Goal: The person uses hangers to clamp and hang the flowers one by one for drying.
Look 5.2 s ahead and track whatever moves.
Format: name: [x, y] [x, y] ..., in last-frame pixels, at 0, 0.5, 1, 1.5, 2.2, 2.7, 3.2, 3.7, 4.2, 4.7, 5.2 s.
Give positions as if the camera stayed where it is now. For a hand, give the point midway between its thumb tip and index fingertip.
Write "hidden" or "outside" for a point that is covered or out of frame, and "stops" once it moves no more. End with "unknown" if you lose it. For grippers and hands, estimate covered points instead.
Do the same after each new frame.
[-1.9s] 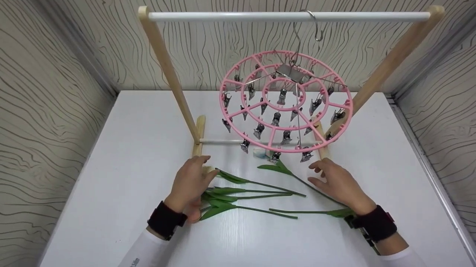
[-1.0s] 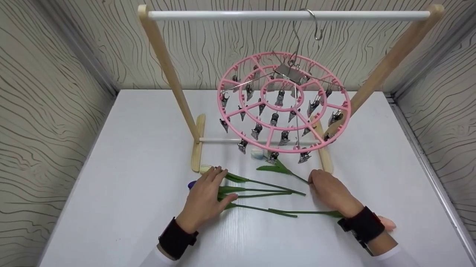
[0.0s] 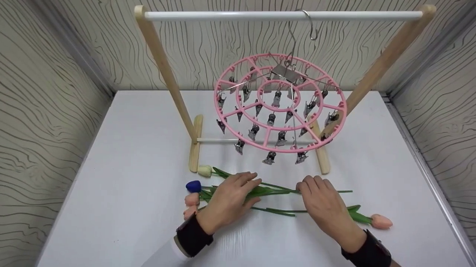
light blue tulip: [279, 191] [272, 192] [261, 194] [234, 184] [209, 167] [213, 163] [218, 161] [223, 162] [227, 163] [230, 163] [235, 164]
left hand: [266, 196] [264, 202] [250, 203] [226, 195] [216, 180] [222, 174] [227, 172] [231, 173] [235, 174] [239, 174] [242, 174]
right hand: [310, 195] [299, 195] [294, 198] [302, 190] [254, 170] [247, 154] [244, 150] [254, 152] [252, 159] stops

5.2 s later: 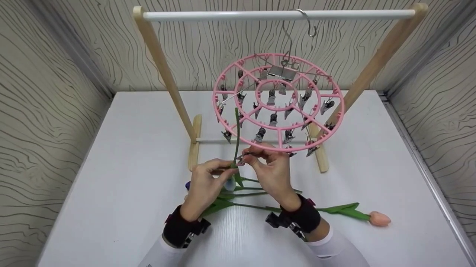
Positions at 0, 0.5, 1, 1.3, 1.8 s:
right hand: [250, 161] [248, 162] [247, 160] [250, 168] [265, 199]

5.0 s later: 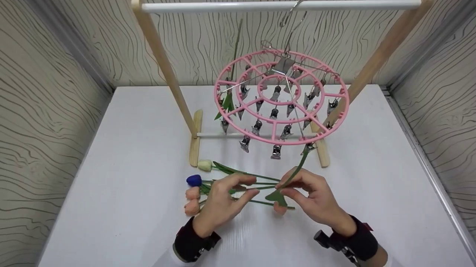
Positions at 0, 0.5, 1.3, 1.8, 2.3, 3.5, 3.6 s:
peach tulip: [281, 188] [268, 187] [242, 177] [236, 172] [235, 171] [232, 170] [230, 170]
left hand: [262, 192] [270, 200] [247, 190] [242, 186] [241, 185] [239, 184] [237, 183]
right hand: [287, 194] [274, 192] [267, 158] [265, 155] [282, 160] [298, 173] [280, 176]

